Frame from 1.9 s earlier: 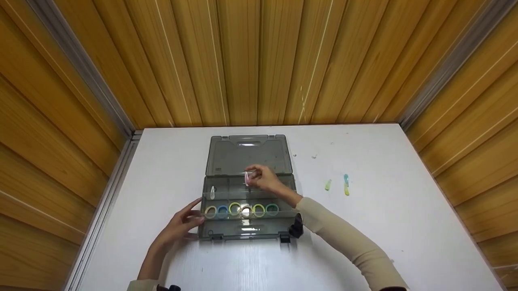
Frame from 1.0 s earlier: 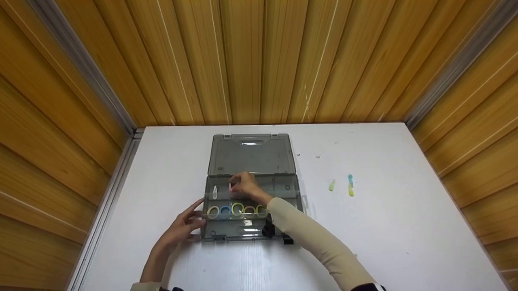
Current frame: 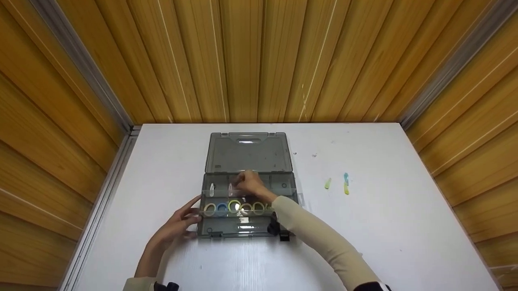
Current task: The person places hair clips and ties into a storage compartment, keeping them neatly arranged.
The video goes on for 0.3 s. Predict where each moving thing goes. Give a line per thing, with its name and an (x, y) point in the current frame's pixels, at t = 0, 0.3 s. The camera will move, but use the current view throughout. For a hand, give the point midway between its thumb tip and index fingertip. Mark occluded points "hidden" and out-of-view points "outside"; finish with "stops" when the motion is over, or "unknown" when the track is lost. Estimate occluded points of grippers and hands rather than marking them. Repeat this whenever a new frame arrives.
right hand: (240, 188) (252, 182)

